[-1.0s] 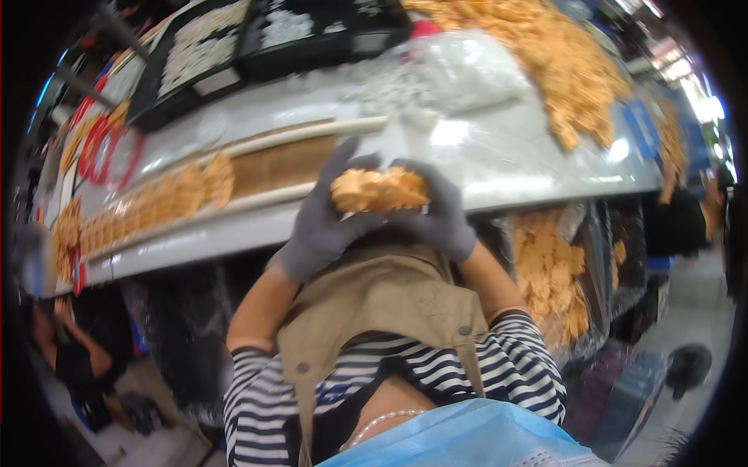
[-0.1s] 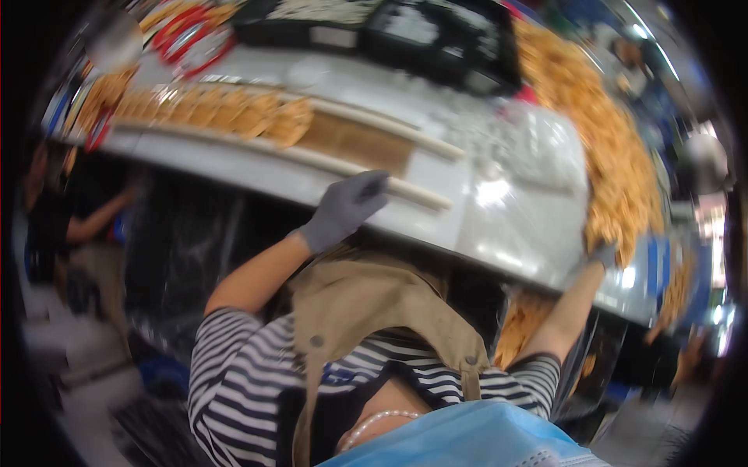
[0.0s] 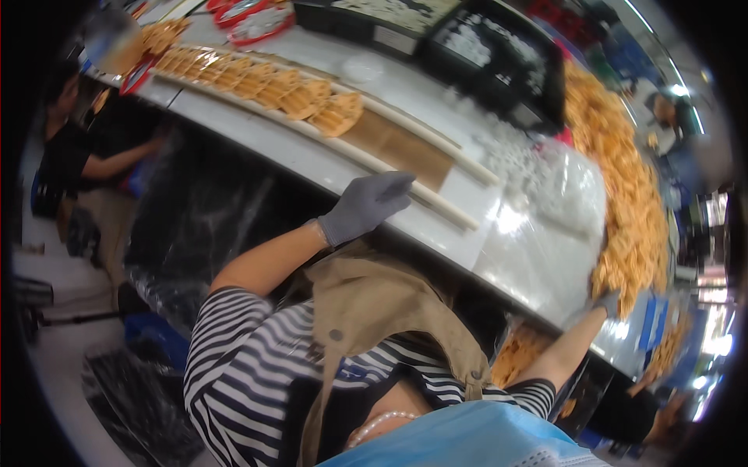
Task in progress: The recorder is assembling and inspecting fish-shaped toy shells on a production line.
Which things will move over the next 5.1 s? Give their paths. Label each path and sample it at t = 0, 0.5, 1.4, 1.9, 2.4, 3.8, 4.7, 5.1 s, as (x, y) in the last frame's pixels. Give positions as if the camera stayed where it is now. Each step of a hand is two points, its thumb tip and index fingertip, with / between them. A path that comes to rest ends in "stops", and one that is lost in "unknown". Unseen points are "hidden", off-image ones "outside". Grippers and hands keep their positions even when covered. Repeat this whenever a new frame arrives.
row of orange toy shell halves: (259, 84) (259, 84) (218, 89) (239, 87) (270, 100) (341, 123) (345, 129) (345, 129)
left hand: (400, 199)/(401, 177) (309, 125)/(306, 104) (216, 52)/(199, 48) (200, 52)/(181, 54) (214, 58)/(198, 57) (415, 212)/(440, 172) (431, 157)/(438, 108) (335, 23)/(330, 43)
right hand: (623, 284)/(622, 294) (623, 250)/(631, 246) (309, 145)/(321, 100) (303, 152)/(313, 110) (333, 168)/(340, 123) (486, 193)/(504, 179) (522, 182)/(525, 176) (527, 183)/(527, 175)

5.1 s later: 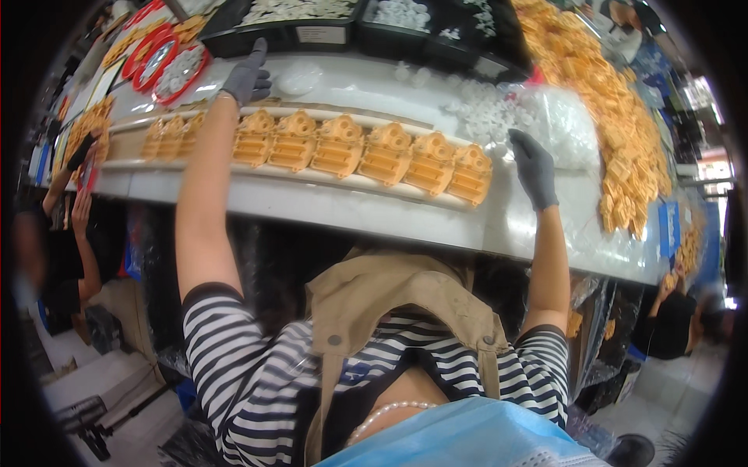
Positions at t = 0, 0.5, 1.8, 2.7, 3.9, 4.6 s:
small round translucent white dish: (299, 78) (363, 79) (385, 90) stops
small white plastic gear: hidden hidden (400, 68) (432, 52) (481, 163) (484, 162)
left hand: (264, 39)/(265, 60) (340, 43)/(336, 77) (294, 50)/(308, 53) (295, 68)/(308, 59) (467, 246)/(481, 208) (471, 247)/(484, 210)
right hand: (517, 143)/(514, 133) (507, 147)/(507, 142) (409, 85)/(412, 87) (440, 61)/(425, 60) (489, 158)/(490, 157) (491, 160)/(494, 158)

